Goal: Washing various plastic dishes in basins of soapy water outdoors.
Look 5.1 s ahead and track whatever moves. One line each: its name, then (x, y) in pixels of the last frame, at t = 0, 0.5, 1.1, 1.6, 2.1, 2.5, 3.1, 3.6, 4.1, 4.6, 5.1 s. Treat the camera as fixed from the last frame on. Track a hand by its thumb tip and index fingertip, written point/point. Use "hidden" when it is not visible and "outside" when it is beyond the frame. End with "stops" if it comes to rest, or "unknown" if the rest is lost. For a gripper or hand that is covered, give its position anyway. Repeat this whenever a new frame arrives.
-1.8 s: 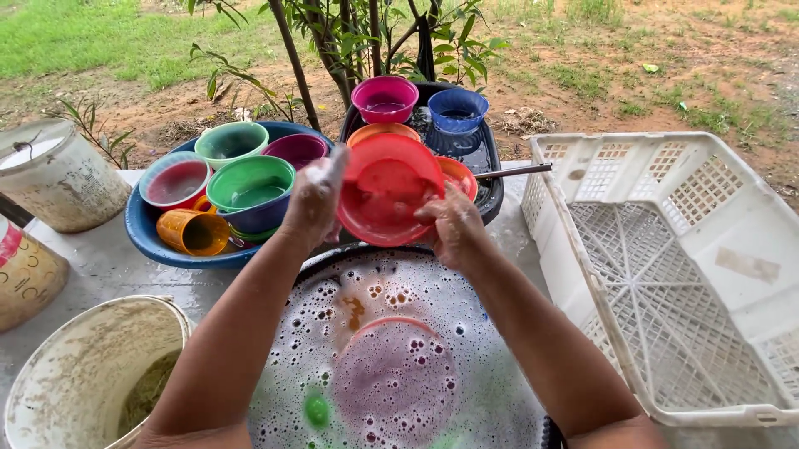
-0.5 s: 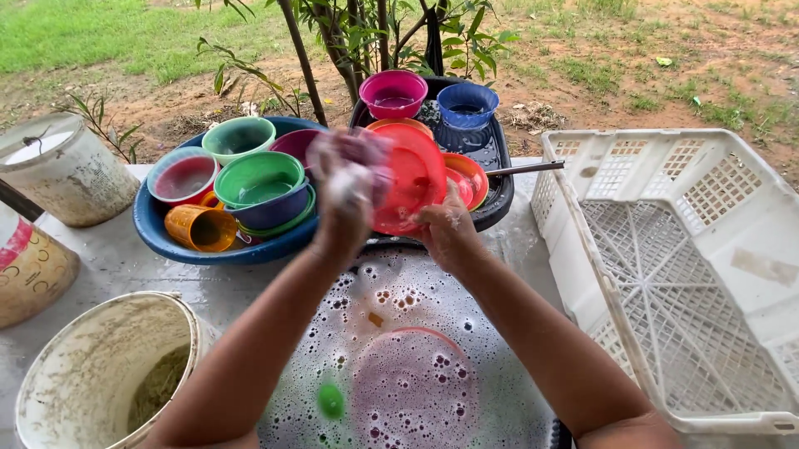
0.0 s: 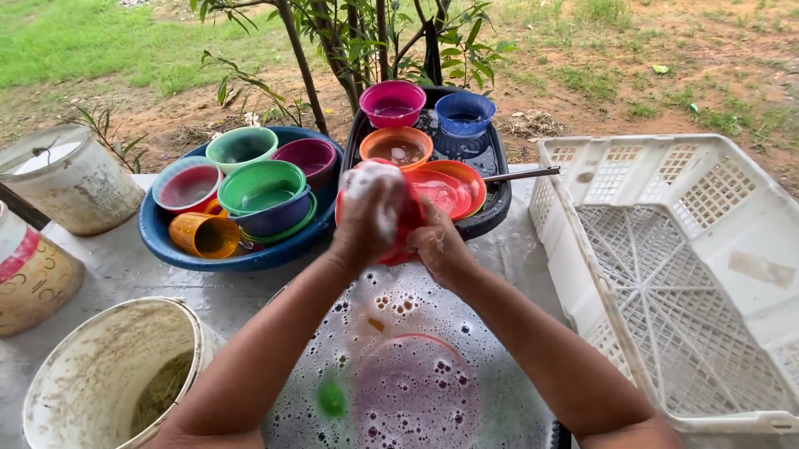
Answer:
soapy pink cloth: (375, 190) (369, 194) (284, 182) (301, 201) (300, 199) (305, 194) (306, 195) (301, 189) (406, 205) (400, 210) (413, 209)
red plastic plate: (390, 218) (378, 233) (369, 278) (361, 277) (411, 198) (424, 187) stops
pink plastic plate: (415, 392) (415, 392) (415, 392) (415, 392) (415, 392) (415, 392) (366, 330) (359, 298) (398, 186) (391, 213) (394, 215)
left hand: (399, 199)/(400, 196) (396, 203)/(402, 196) (276, 168)/(274, 166) (305, 190)/(304, 191) (304, 186)/(301, 185) (301, 184)/(304, 182) (303, 185)/(304, 182) (294, 178)/(296, 171) (423, 215)/(424, 209) (423, 231)/(421, 226) (436, 245)/(432, 219)
right hand: (404, 241)/(395, 195) (421, 234)/(392, 201) (401, 265)/(392, 269) (399, 266)/(387, 260) (414, 209)/(454, 166) (397, 371)/(390, 338) (385, 292)/(378, 297) (392, 268)/(395, 253) (444, 189)/(447, 167) (428, 187)/(424, 182) (432, 183)/(432, 186)

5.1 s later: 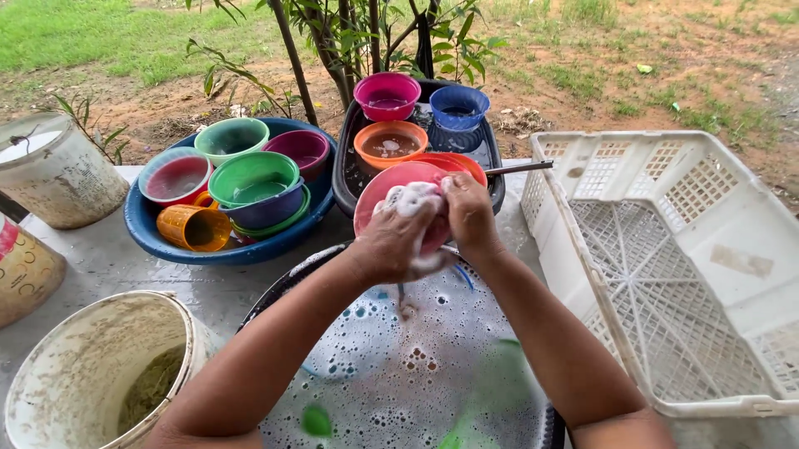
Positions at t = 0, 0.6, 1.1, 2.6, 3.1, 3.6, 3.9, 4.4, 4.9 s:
soapy pink cloth: (417, 203) (337, 170) (410, 172) (325, 184) (331, 186) (314, 175) (333, 186) (340, 197) (331, 198)
pink plastic plate: (399, 208) (427, 183) (409, 190) (333, 299) (333, 334) (392, 157) (417, 183) stops
light blue plastic plate: (350, 331) (350, 331) (350, 331) (350, 331) (350, 331) (350, 331) (350, 331) (375, 309) (410, 306)
left hand: (440, 239)/(436, 214) (328, 139)/(339, 145) (439, 190)/(433, 172) (337, 170)/(324, 184) (331, 175)/(332, 186) (302, 148)/(313, 154) (324, 163)/(337, 171) (333, 172)/(343, 179) (322, 172)/(331, 178)
right hand: (437, 178)/(436, 181) (478, 157)/(465, 157) (458, 172)/(435, 174) (353, 319)/(350, 308) (377, 342)/(363, 346) (411, 181)/(414, 166) (372, 329)/(377, 287) (398, 381)/(380, 365) (388, 358)/(400, 357)

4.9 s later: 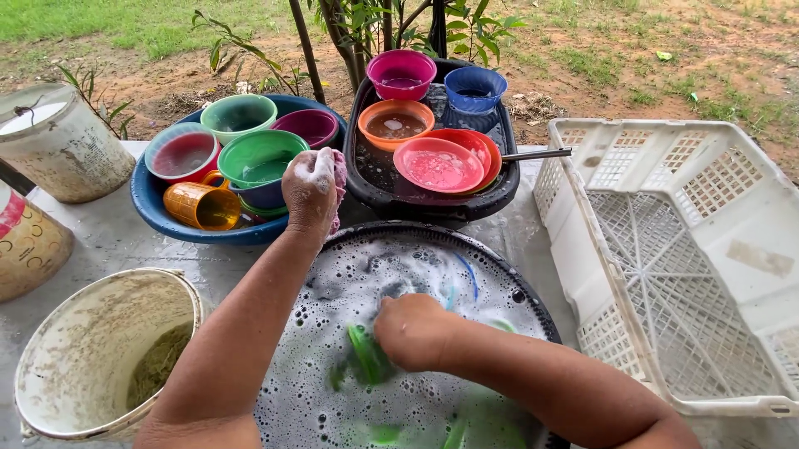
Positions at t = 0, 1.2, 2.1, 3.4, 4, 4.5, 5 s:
soapy pink cloth: (335, 178) (391, 184) (344, 162) (381, 190) (316, 160) (324, 175) (316, 175)
light blue plastic plate: (424, 296) (406, 245) (400, 191) (376, 253) (374, 218) (354, 265) (450, 157)
left hand: (325, 151)/(335, 157) (426, 185)/(417, 195) (367, 156)/(351, 155) (407, 190)/(401, 188) (306, 133)/(320, 149) (297, 144)/(309, 156) (284, 132)/(304, 160)
right hand: (392, 343)/(404, 342) (418, 173)/(408, 176) (424, 194)/(438, 158) (401, 247)/(382, 197) (417, 224)/(392, 184) (390, 266)/(381, 268) (441, 161)/(484, 150)

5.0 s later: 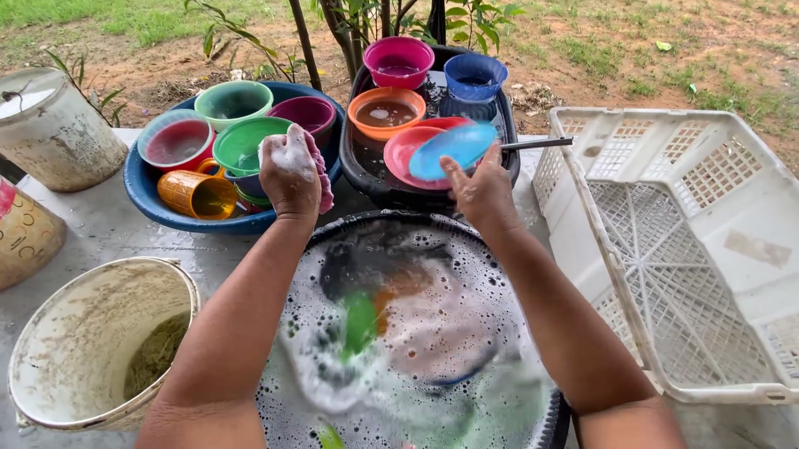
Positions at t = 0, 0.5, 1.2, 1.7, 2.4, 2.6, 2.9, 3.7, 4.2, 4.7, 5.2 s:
soapy pink cloth: (317, 168) (331, 173) (331, 173) (327, 168) (383, 169) (417, 188) (386, 167) (334, 153) (392, 199) (418, 196) (299, 146)
orange plastic plate: (431, 318) (427, 324) (417, 335) (408, 262) (413, 197) (391, 197) (409, 209) (428, 170) (428, 192) (419, 190) (346, 267)
left hand: (285, 124)/(305, 152) (313, 129)/(326, 152) (318, 129)/(332, 153) (311, 128)/(327, 152) (416, 171)/(410, 155) (440, 189)/(443, 160) (422, 181)/(423, 143) (342, 130)/(359, 142) (426, 185)/(415, 185) (450, 204)/(441, 202) (304, 132)/(303, 143)
right hand: (443, 156)/(485, 144) (412, 307)/(406, 283) (418, 297)/(414, 288) (435, 234)/(423, 232) (458, 163)/(447, 163) (440, 167)/(425, 173) (447, 159)/(431, 163) (484, 148)/(469, 151) (477, 156)/(450, 165) (465, 155)/(445, 170) (358, 281)/(352, 282)

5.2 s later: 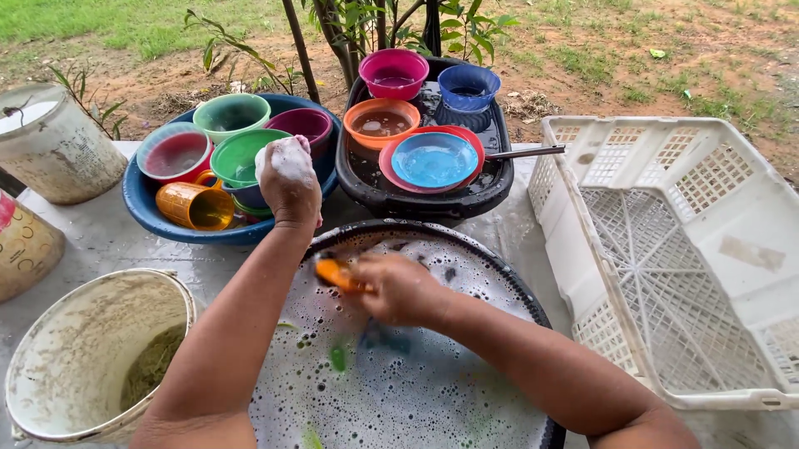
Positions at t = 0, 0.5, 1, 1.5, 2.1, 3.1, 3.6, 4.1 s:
soapy pink cloth: (295, 157) (297, 164) (292, 161) (303, 160) (302, 163) (411, 184) (398, 192) (407, 197)
orange plastic plate: (340, 276) (331, 316) (393, 149) (394, 170) stops
translucent dark blue plate: (409, 355) (409, 355) (409, 355) (387, 317) (375, 293) (410, 177) (409, 181) (412, 189)
left hand: (300, 143)/(299, 154) (300, 156)/(299, 162) (297, 148)/(292, 155) (304, 158)/(304, 162) (303, 157)/(301, 155) (430, 216)/(423, 174) (423, 208)/(422, 196) (422, 234)/(429, 205)
right hand: (353, 290)/(347, 290) (367, 333)/(353, 332) (408, 164)/(410, 165) (399, 327)/(388, 305) (382, 266)/(384, 247) (445, 172)/(449, 150) (450, 162)/(437, 164) (463, 160)/(438, 168)

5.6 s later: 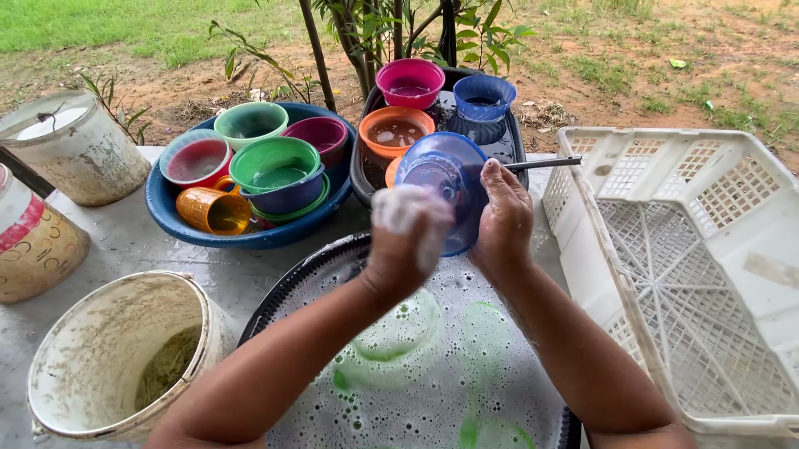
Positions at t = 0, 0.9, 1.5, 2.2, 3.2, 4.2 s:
soapy pink cloth: (418, 215) (327, 180) (336, 192) (332, 182) (390, 156) (347, 148)
translucent dark blue plate: (443, 193) (342, 311) (391, 202) (432, 165) stops
lime green plastic plate: (392, 327) (392, 327) (392, 327) (382, 341) (402, 220) (393, 201)
left hand: (445, 209)/(440, 218) (349, 173)/(333, 178) (347, 177)/(324, 170) (336, 170)/(329, 161) (426, 175)/(421, 175) (379, 165)/(367, 150)
right hand: (495, 163)/(480, 176) (369, 345)/(357, 318) (428, 202)/(420, 195) (400, 379)/(403, 356) (465, 178)/(450, 174) (432, 188)/(454, 136)

